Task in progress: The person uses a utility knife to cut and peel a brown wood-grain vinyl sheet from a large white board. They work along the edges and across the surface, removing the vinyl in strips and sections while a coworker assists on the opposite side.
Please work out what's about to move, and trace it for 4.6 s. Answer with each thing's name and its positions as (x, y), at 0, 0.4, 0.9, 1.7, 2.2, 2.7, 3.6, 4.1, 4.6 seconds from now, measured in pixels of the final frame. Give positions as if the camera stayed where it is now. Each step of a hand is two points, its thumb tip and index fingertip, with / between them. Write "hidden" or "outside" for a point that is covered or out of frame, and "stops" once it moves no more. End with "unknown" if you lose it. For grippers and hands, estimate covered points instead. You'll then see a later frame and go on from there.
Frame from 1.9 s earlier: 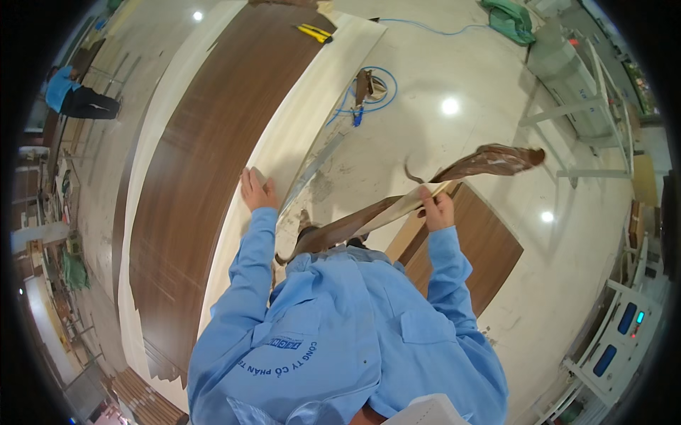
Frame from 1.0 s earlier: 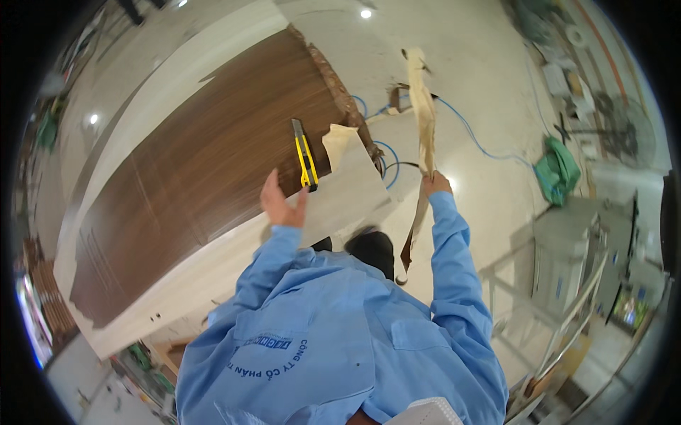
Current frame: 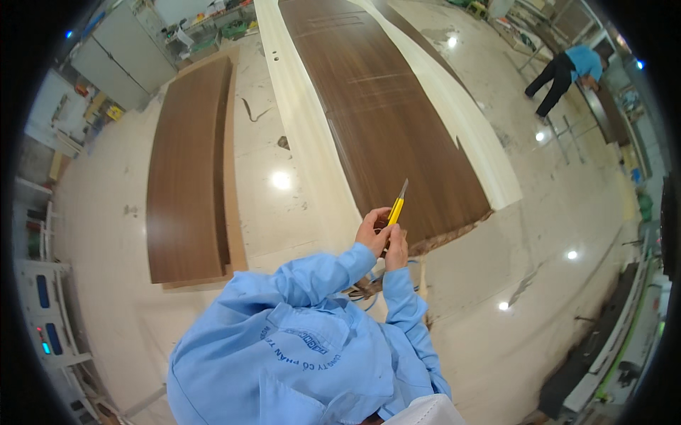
yellow utility knife: (396, 209) (391, 166) (366, 125) (405, 219) (438, 299) (429, 273) (439, 198) (400, 172) (368, 128)
brown vinyl strip: hidden hidden (391, 238) (391, 238) (399, 246) (401, 250) hidden hidden hidden
left hand: (393, 227)/(390, 211) (381, 209)/(379, 187) (368, 219)/(371, 207) (361, 213)/(363, 203) (388, 260)/(399, 232) (397, 250)/(393, 246) (359, 144)/(359, 155) (397, 274)/(408, 253) (391, 258)/(395, 254)
right hand: (396, 226)/(385, 223) (398, 166)/(393, 170) (371, 138)/(371, 122) (411, 236)/(409, 215) (437, 311)/(438, 291) (422, 283)/(428, 267) (432, 207)/(429, 202) (402, 189)/(405, 176) (373, 140)/(375, 125)

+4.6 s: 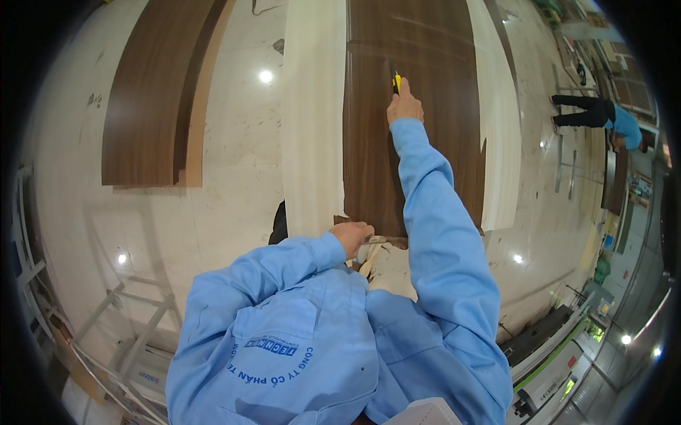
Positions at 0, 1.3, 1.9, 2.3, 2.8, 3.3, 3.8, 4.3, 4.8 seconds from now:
yellow utility knife: (397, 83) (386, 270) (381, 255) (379, 258) (376, 258) (444, 184) (444, 184) (447, 184) (374, 346)
brown vinyl strip: hidden (364, 237) (372, 226) (371, 231) (358, 235) (358, 238) (362, 198) hidden (365, 282)
left hand: (362, 239)/(368, 237) (353, 238)/(353, 230) (374, 224)/(364, 220) (374, 221)/(364, 219) (368, 216)/(358, 219) (350, 244)/(374, 238) (365, 178)/(366, 192) unknown
right hand: (394, 96)/(404, 79) (386, 291)/(395, 268) (379, 270)/(388, 255) (376, 270)/(386, 256) (372, 266)/(378, 253) (430, 191)/(450, 188) (431, 196)/(450, 192) (440, 188)/(453, 187) (371, 351)/(369, 345)

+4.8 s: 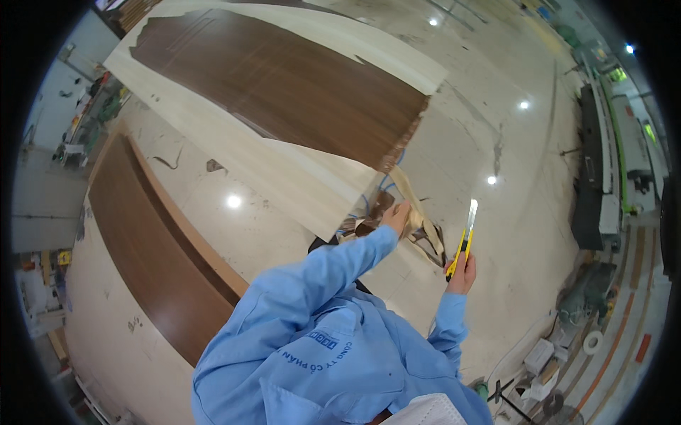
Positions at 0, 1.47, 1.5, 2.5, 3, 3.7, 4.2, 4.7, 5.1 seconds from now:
yellow utility knife: (463, 246) (430, 88) (426, 85) (363, 85) (413, 112) (443, 109) (425, 106) (384, 74) (373, 64)
left hand: (411, 205)/(410, 206) (409, 136)/(405, 135) (408, 136)/(404, 135) (407, 136)/(402, 136) (405, 137)/(399, 137) (400, 137)/(395, 138) (397, 141)/(392, 142) (389, 148)/(386, 147) (386, 159)/(385, 156)
right hand: (464, 252)/(460, 251) (434, 88)/(430, 90) (432, 85)/(427, 86) (375, 91)/(358, 78) (430, 119)/(410, 103) (449, 109)/(446, 113) (430, 109)/(417, 99) (391, 80)/(382, 67) (384, 75)/(372, 60)

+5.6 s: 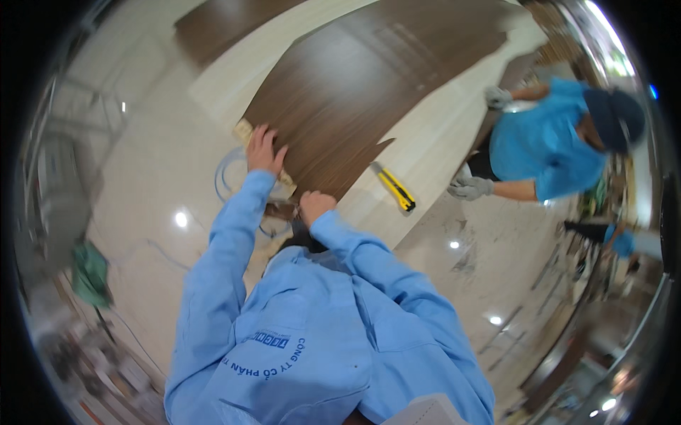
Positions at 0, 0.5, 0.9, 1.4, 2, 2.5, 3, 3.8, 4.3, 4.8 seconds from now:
long brown vinyl strip: (301, 202) (318, 209) (339, 199) (322, 188) (455, 101) (496, 74) (537, 87) (455, 227) (216, 192) (237, 203)
left hand: (285, 148)/(276, 132) (290, 126)/(275, 112) (284, 127)/(271, 114) (281, 128)/(270, 114) (283, 127)/(272, 113) (283, 129)/(272, 114) (281, 127)/(270, 112) (341, 136)/(345, 114) (225, 211)/(226, 210) (229, 204)/(221, 204)
right hand: (306, 202)/(309, 202) (314, 214)/(329, 214) (338, 205)/(347, 197) (328, 182)/(321, 190) (508, 68)/(504, 74) (589, 54)/(583, 54) (634, 97)/(624, 98) (639, 351)/(620, 356) (309, 198)/(316, 172) (278, 175)/(293, 165)

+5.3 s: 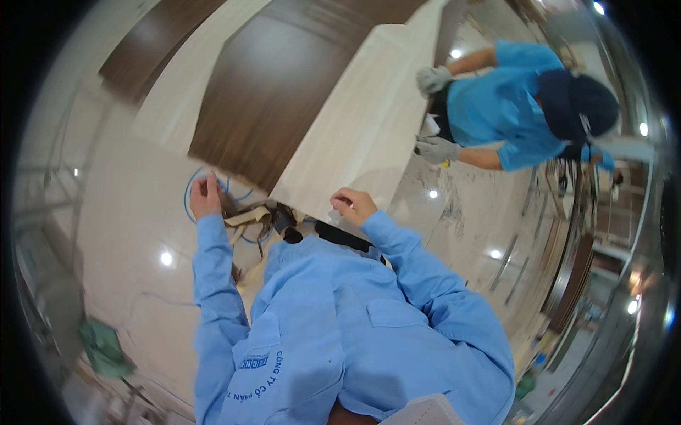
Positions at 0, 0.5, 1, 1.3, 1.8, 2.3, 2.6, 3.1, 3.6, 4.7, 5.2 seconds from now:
yellow utility knife: (438, 154) (438, 154) (438, 154) (438, 154) (438, 154) (438, 154) (438, 154) (438, 154) (438, 154) (338, 146) (308, 148)
left hand: (212, 175)/(212, 181) (230, 167)/(214, 176) (216, 174)/(205, 183) (205, 185)/(208, 194) (220, 183)/(220, 193) (219, 184)/(219, 195) (221, 183)/(222, 195) (237, 175)/(242, 191) (239, 173)/(242, 190) (239, 178)/(244, 185) (257, 183)/(264, 194)
right hand: (333, 202)/(334, 200) (339, 194)/(335, 199) (341, 198)/(339, 201) (396, 197)/(393, 195) (381, 199)/(379, 198) (385, 201)/(383, 201) (379, 202)/(378, 203) (377, 188)/(375, 188) (379, 190)/(377, 191) (331, 132)/(318, 130) (287, 154)/(275, 144)

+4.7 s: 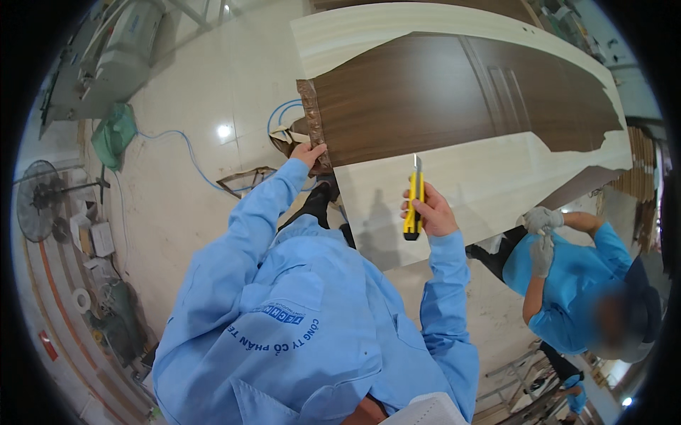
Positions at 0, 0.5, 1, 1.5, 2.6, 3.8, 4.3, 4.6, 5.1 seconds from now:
yellow utility knife: (414, 202) (393, 181) (383, 160) (367, 154) (391, 148) (441, 234) (412, 220) (388, 147) (366, 133)
short brown vinyl piece: hidden hidden hidden hidden (306, 157) hidden (266, 168) (263, 170) (258, 174)
left hand: (324, 145)/(322, 152) (331, 167)/(328, 179) (329, 171)/(333, 172) (323, 167)/(326, 178) (326, 165)/(324, 171) (551, 81)/(510, 78) (270, 168)/(258, 159) (313, 133)/(309, 142) (317, 146)/(316, 161)
right hand: (418, 197)/(412, 183) (370, 180)/(372, 159) (367, 160)/(353, 142) (350, 156)/(337, 138) (381, 142)/(372, 129) (450, 238)/(444, 234) (410, 229)/(413, 219) (383, 152)/(379, 134) (352, 126)/(343, 114)

